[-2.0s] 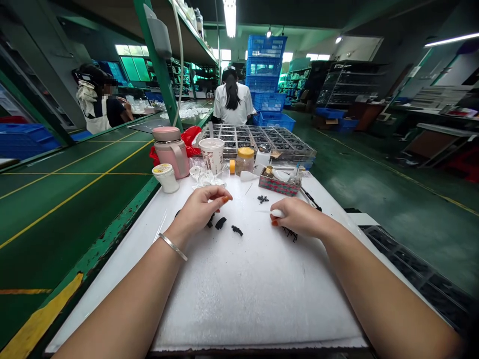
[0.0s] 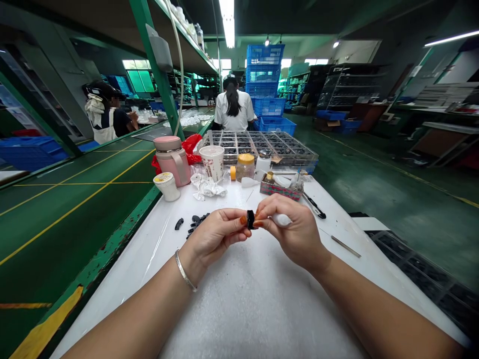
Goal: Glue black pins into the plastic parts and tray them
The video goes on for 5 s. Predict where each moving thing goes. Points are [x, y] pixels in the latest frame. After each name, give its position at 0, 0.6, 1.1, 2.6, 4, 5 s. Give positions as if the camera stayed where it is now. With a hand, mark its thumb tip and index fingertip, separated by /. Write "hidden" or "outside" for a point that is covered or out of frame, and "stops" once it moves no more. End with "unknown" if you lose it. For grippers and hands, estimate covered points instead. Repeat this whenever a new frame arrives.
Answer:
white glue bottle with needle tip: [282, 219] [276, 221] [293, 194] [282, 200] [283, 201] [295, 185]
left hand: [252, 219]/[253, 221] [252, 226]/[253, 219] [251, 219]/[251, 216] [242, 225]/[244, 223] [241, 226]/[244, 223] [242, 223]/[244, 204]
right hand: [256, 222]/[260, 224] [255, 222]/[257, 224] [276, 194]/[276, 181] [268, 203]/[273, 202] [269, 205]/[273, 202] [287, 186]/[294, 179]

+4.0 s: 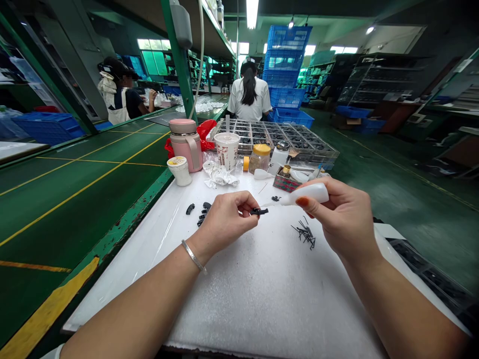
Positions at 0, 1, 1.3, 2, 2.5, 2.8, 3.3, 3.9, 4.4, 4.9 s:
white glue bottle with needle tip: [310, 194] [324, 179] [294, 202] [292, 218] [303, 202] [296, 207] [343, 184] [330, 186] [334, 185] [327, 187]
curved black plastic part: [259, 211] [259, 208] [263, 204] [273, 204] [267, 203] [272, 209] [315, 181] [305, 183] [307, 181] [301, 187]
left hand: [257, 217]/[260, 215] [258, 214]/[261, 195] [268, 213]/[260, 184] [273, 202]/[272, 217] [271, 210]/[268, 217] [277, 217]/[274, 221] [246, 173]/[242, 177] [274, 201]/[275, 202] [280, 202]/[283, 206] [276, 187]/[274, 191]
right hand: [293, 197]/[296, 195] [315, 179]/[322, 173] [272, 211]/[271, 200] [284, 207]/[277, 207] [278, 199]/[275, 195] [273, 209]/[276, 219] [315, 180]/[316, 193] [310, 182]/[309, 193] [314, 181]/[312, 191] [306, 183]/[306, 195]

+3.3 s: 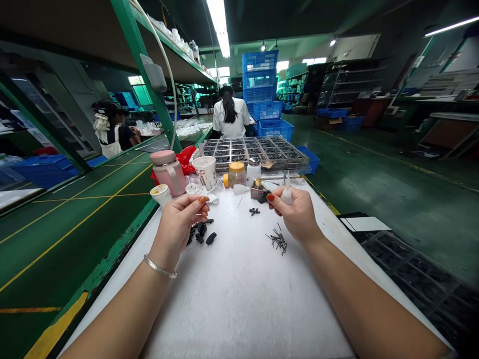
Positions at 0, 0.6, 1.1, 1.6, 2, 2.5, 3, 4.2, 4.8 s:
white glue bottle with needle tip: [287, 195] [282, 197] [286, 195] [279, 198] [261, 219] [258, 221] [256, 223] [250, 230] [252, 224]
curved black plastic part: [266, 195] [263, 196] [264, 194] [258, 201] [236, 226] [235, 228] stops
left hand: [206, 197]/[207, 200] [250, 213]/[252, 214] [254, 214]/[258, 217] [242, 202]/[242, 206] [229, 222]/[230, 215] [231, 221]/[233, 221] [231, 219]/[234, 224] stops
right hand: [263, 195]/[270, 205] [266, 195]/[268, 204] [269, 193]/[271, 202] [261, 198]/[264, 207] [238, 221]/[246, 233] [236, 223]/[247, 235] [236, 224]/[246, 236] [241, 228]/[241, 234] [237, 226]/[242, 236]

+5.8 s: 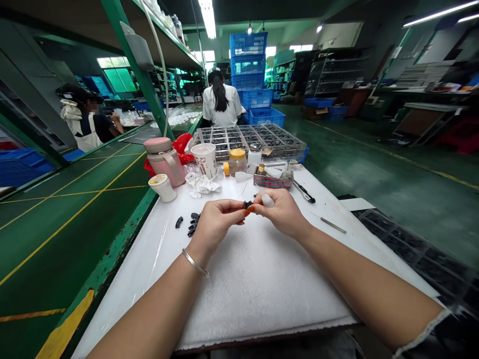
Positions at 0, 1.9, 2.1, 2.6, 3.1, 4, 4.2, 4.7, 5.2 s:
white glue bottle with needle tip: [267, 200] outside outside [424, 278] [366, 185] [285, 198] [283, 200] [282, 183] [270, 201]
curved black plastic part: hidden hidden hidden [222, 228] [220, 223] [229, 208] [228, 207] [236, 206] [241, 210]
thin black pin: hidden hidden hidden hidden hidden hidden hidden [254, 195] [246, 209]
right hand: [246, 207]/[256, 210] outside [458, 357]/outside unknown

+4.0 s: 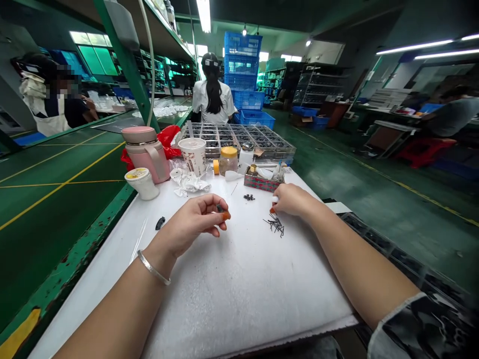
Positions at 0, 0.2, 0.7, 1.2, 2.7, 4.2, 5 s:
white glue bottle with needle tip: [275, 199] [273, 201] [279, 184] [266, 203] [256, 212] [263, 187] [264, 187]
curved black plastic part: [221, 209] [220, 208] [228, 207] [234, 211] [230, 210] [227, 213] [227, 214]
thin black pin: hidden hidden [248, 195] [239, 210] hidden hidden hidden
left hand: [232, 217]/[227, 210] [231, 214]/[228, 207] [233, 213]/[234, 205] [237, 219]/[237, 213] [236, 219]/[238, 215] [227, 220]/[231, 192] [228, 220]/[231, 192]
right hand: [274, 212]/[278, 207] [275, 211]/[277, 211] [254, 195]/[255, 194] [241, 207]/[246, 212] [237, 217]/[239, 220] [250, 191]/[255, 192] [251, 191]/[255, 191]

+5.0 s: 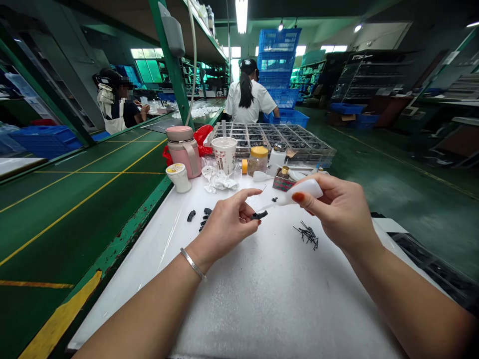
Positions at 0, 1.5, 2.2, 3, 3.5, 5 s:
white glue bottle with needle tip: [304, 191] [304, 192] [283, 198] [277, 209] [284, 204] [363, 183]
curved black plastic part: [259, 215] [259, 215] [258, 211] [257, 219] [264, 206] [337, 180]
left hand: [258, 222]/[262, 193] [257, 221]/[262, 192] [257, 214]/[257, 179] [256, 215]/[255, 195] [263, 209]/[262, 203] [294, 210]/[293, 199]
right hand: [289, 195]/[292, 195] [290, 195]/[292, 194] [270, 200]/[271, 209] [256, 218]/[260, 217] [265, 206]/[270, 213] [340, 178]/[338, 193]

